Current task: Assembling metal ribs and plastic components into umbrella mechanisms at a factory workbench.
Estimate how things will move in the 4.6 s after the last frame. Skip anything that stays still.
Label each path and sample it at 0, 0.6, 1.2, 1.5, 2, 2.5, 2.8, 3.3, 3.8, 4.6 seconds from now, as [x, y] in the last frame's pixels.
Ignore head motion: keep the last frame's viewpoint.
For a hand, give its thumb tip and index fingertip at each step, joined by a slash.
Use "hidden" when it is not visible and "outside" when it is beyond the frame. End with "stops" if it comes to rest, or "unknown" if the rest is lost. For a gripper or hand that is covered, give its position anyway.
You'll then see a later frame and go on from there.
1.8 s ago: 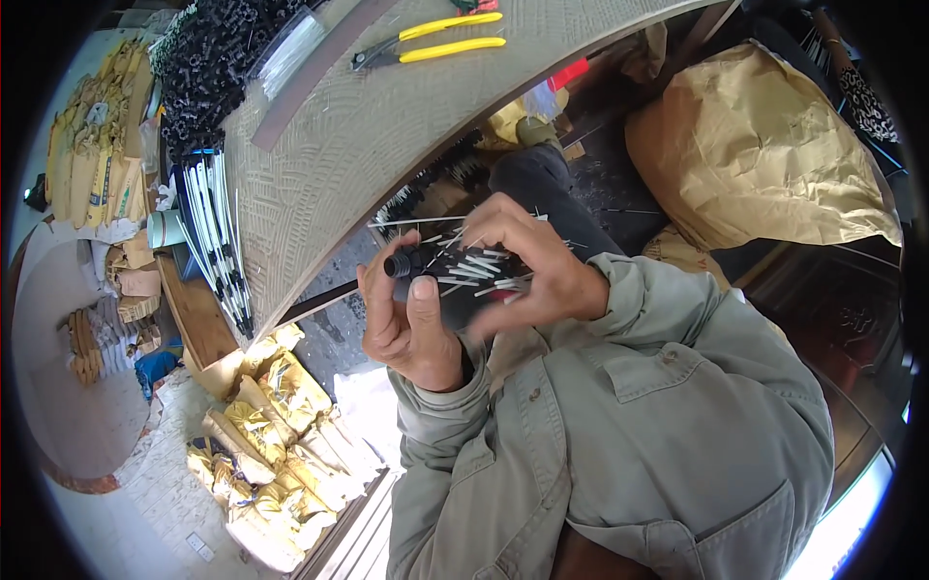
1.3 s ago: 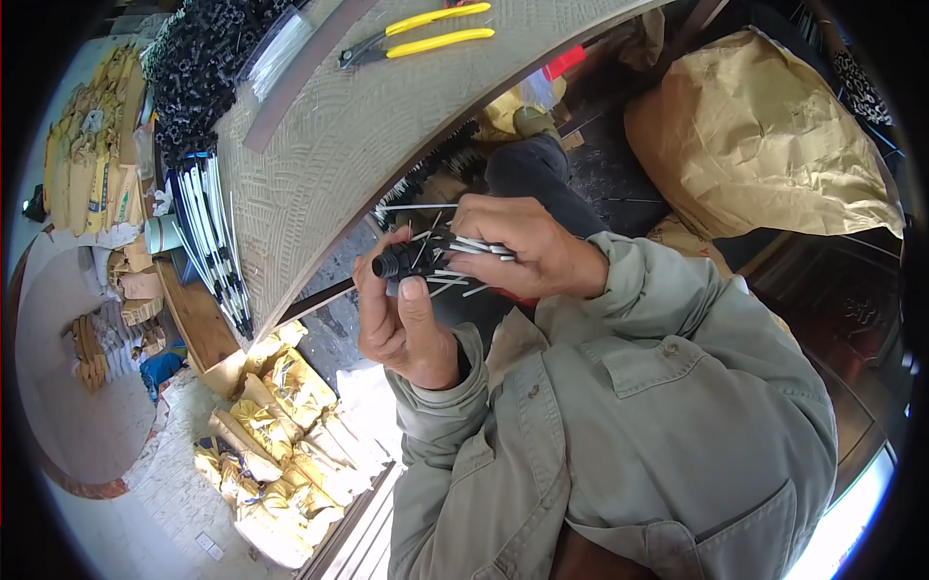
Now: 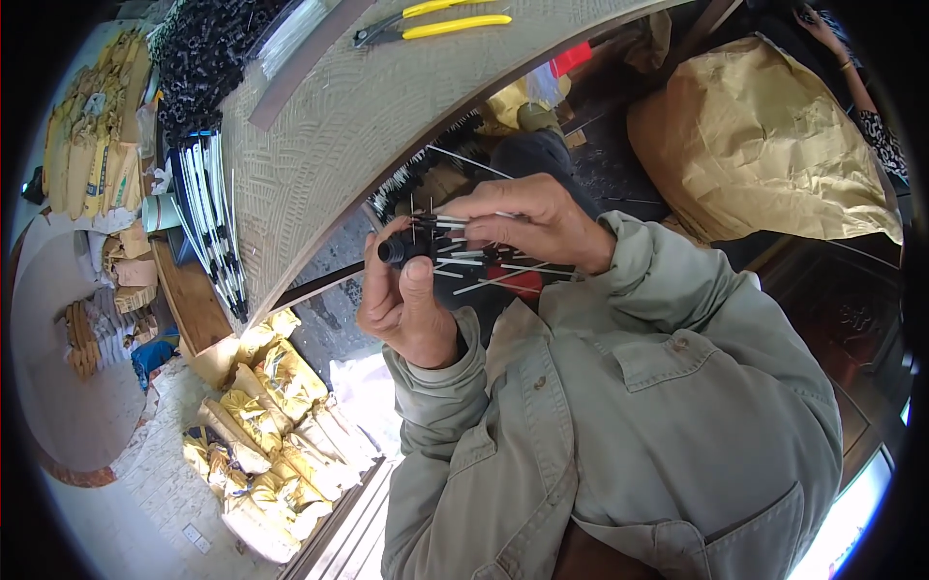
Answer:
umbrella rib assembly with black hub: [436, 244] [432, 246] [439, 246] [434, 257] [435, 264] [446, 258] [441, 258] [441, 268] [455, 262] [470, 357]
left hand: [412, 259]/[407, 224] [421, 257]/[415, 224] [431, 260]/[420, 223] [427, 267]/[411, 227] [406, 284]/[401, 235] [418, 281]/[415, 237] [427, 281]/[417, 240] [424, 293]/[417, 246] [460, 253]/[432, 241] [489, 351]/[448, 358]
right hand: [476, 241]/[448, 218] [488, 255]/[454, 235] [494, 262]/[466, 244] [490, 279]/[467, 255] [467, 248]/[460, 231] [483, 260]/[464, 245] [483, 264]/[468, 249] [488, 263]/[483, 257] [506, 253]/[508, 235] [543, 120]/[547, 114]

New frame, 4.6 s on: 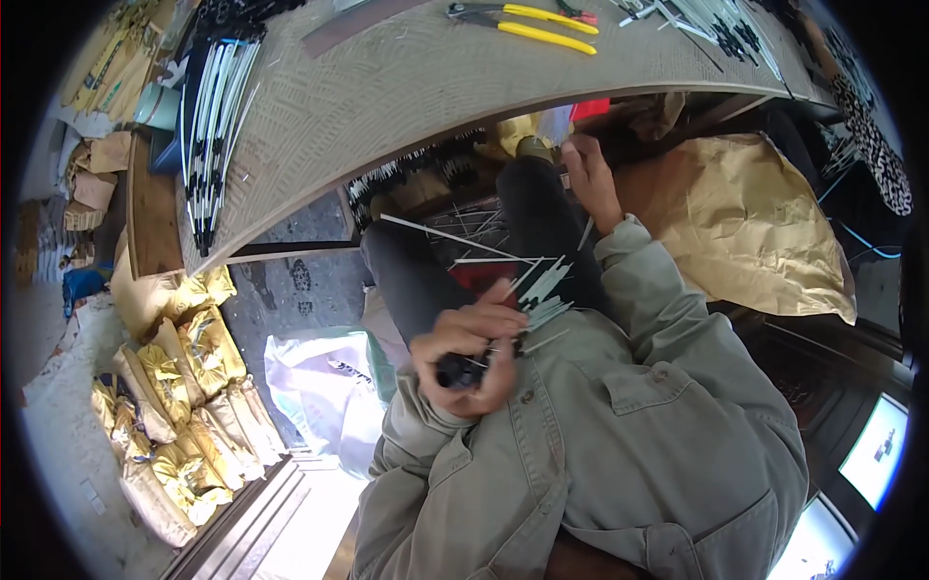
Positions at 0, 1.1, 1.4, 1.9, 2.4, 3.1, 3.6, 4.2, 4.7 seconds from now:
umbrella rib assembly with black hub: [491, 342] [502, 331] [503, 330] [382, 335] [380, 345] [386, 352] [396, 341] [398, 354] [425, 384]
yellow-handled cutting pliers: [523, 25] [523, 25] [523, 25] [502, 14] [454, 239] [463, 281] [458, 235] [460, 276] [498, 359]
left hand: [507, 340]/[471, 338] [508, 315]/[489, 317] [521, 324]/[489, 316] [401, 310]/[376, 307] [399, 316]/[373, 316] [409, 326]/[374, 321] [414, 323]/[384, 315] [419, 340]/[381, 308] [485, 421]/[446, 343]
right hand: [562, 152]/[564, 148] [522, 254]/[484, 271] [549, 313]/[503, 262] [526, 33]/[542, 19] [504, 251]/[478, 240] [514, 258]/[496, 248] [434, 214]/[432, 212] [472, 262]/[483, 240] [556, 356]/[546, 356]

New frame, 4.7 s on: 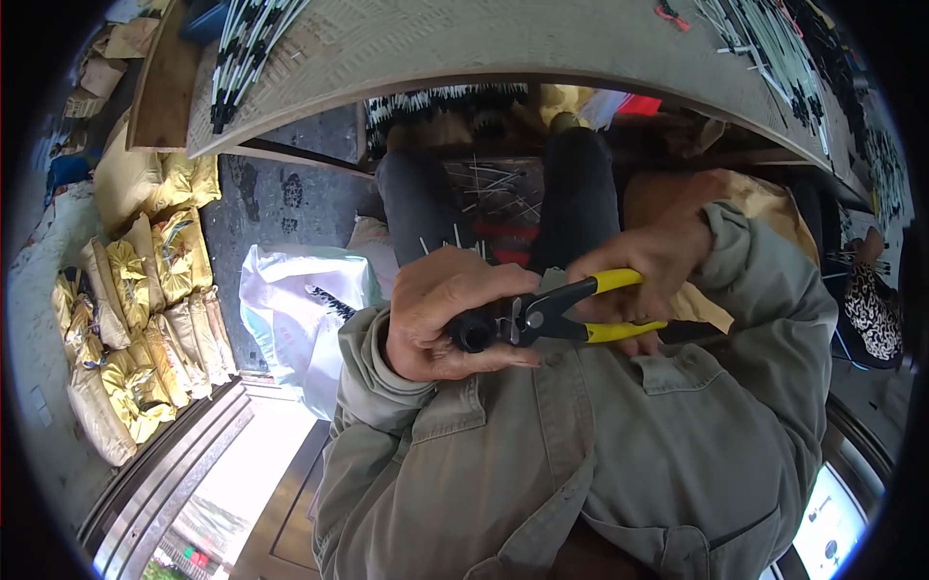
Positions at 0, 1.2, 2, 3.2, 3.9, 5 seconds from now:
umbrella rib assembly with black hub: [476, 322] [397, 269] [431, 274] [459, 272] [469, 269] [470, 257]
yellow-handled cutting pliers: [581, 309] [495, 237] [552, 258] [607, 263] [584, 227] [594, 226]
left hand: [528, 375]/[517, 280] [463, 322]/[424, 214] [497, 328]/[466, 224] [518, 321]/[506, 225] [534, 302]/[498, 220] [534, 287]/[506, 211]
right hand: [622, 321]/[600, 320] [536, 253]/[510, 220] [609, 289]/[609, 234] [628, 304]/[593, 253] [626, 217]/[595, 186] [624, 223]/[651, 204]

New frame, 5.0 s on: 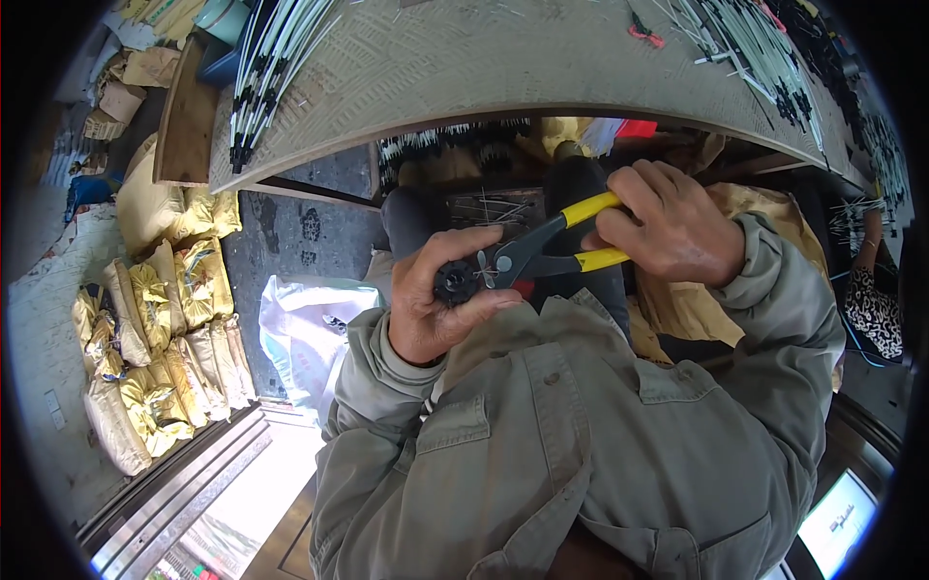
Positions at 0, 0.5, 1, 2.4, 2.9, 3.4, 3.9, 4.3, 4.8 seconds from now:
umbrella rib assembly with black hub: [457, 281] [441, 297] [441, 292] [451, 307] [449, 299] [429, 291] [417, 316] [400, 322] [406, 320]
yellow-handled cutting pliers: [559, 246] [544, 262] [540, 256] [573, 268] [569, 261] [538, 271] [444, 241] [484, 247] [494, 243]
left hand: [517, 307]/[488, 238] [504, 328]/[477, 254] [505, 336]/[473, 243] [507, 349]/[493, 279] [503, 351]/[493, 271] [495, 323]/[467, 240] [481, 352]/[358, 253] [439, 303]/[412, 287] [451, 304]/[429, 291]
right hand: [606, 244]/[629, 223] [609, 278]/[586, 256] [602, 240]/[558, 226] [625, 305]/[622, 256] [625, 300]/[615, 247] [592, 300]/[592, 257] [443, 303]/[452, 285] [511, 232]/[495, 202] [474, 217]/[459, 191]

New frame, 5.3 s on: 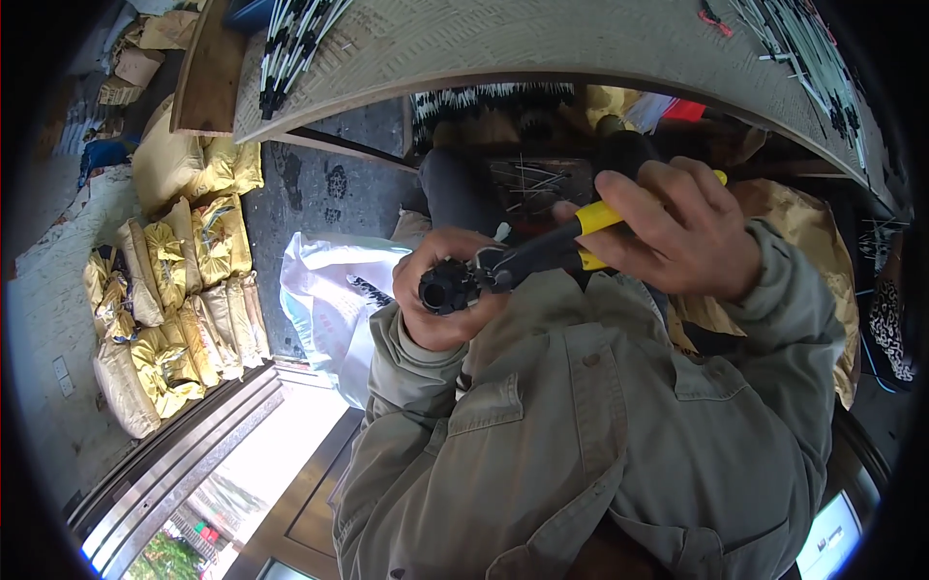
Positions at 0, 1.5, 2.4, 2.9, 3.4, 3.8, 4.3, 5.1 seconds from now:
umbrella rib assembly with black hub: [453, 284] [483, 285] [478, 254] [471, 239] [466, 252] [474, 252] [500, 270] [474, 262]
yellow-handled cutting pliers: [573, 241] [627, 286] [576, 231] [578, 205] [569, 223] [580, 230] [601, 296] [584, 273]
left hand: [501, 275]/[484, 253] [531, 349]/[535, 262] [549, 288]/[509, 215] [537, 260]/[501, 198] [538, 278]/[498, 214] [542, 289]/[506, 215] [536, 344]/[537, 246] [525, 327]/[516, 247]
right hand: [600, 224]/[609, 205] [682, 332]/[623, 291] [622, 236]/[622, 208] [633, 202]/[644, 180] [611, 224]/[598, 190] [619, 243]/[628, 217] [630, 315]/[664, 331] [606, 294]/[620, 281]

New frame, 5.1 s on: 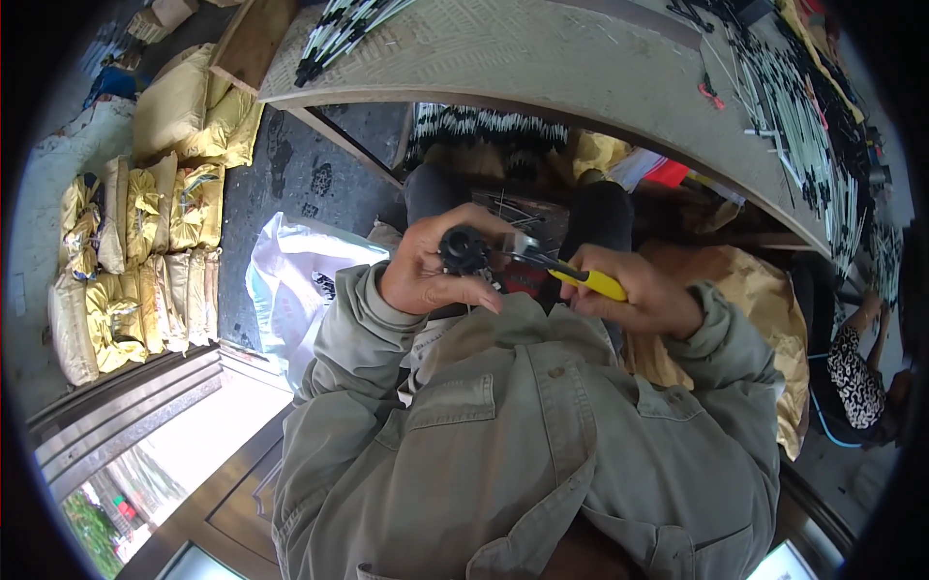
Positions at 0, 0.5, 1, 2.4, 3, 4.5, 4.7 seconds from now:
umbrella rib assembly with black hub: [466, 254] [450, 261] [441, 246] [453, 282] [475, 269] [499, 318] [497, 313]
yellow-handled cutting pliers: [566, 270] [552, 268] [507, 274] [651, 86] stops
left hand: [501, 320]/[504, 248] [489, 320]/[481, 251] [495, 290]/[475, 223] [357, 221]/[393, 208] [415, 247]/[434, 224] [457, 303]/[466, 298] [447, 296]/[448, 290]
right hand: [576, 304]/[588, 298] [580, 299]/[577, 268] [529, 309]/[530, 276] [466, 286]/[432, 203] [487, 294]/[485, 258] [556, 350]/[562, 340] [559, 345]/[566, 335]

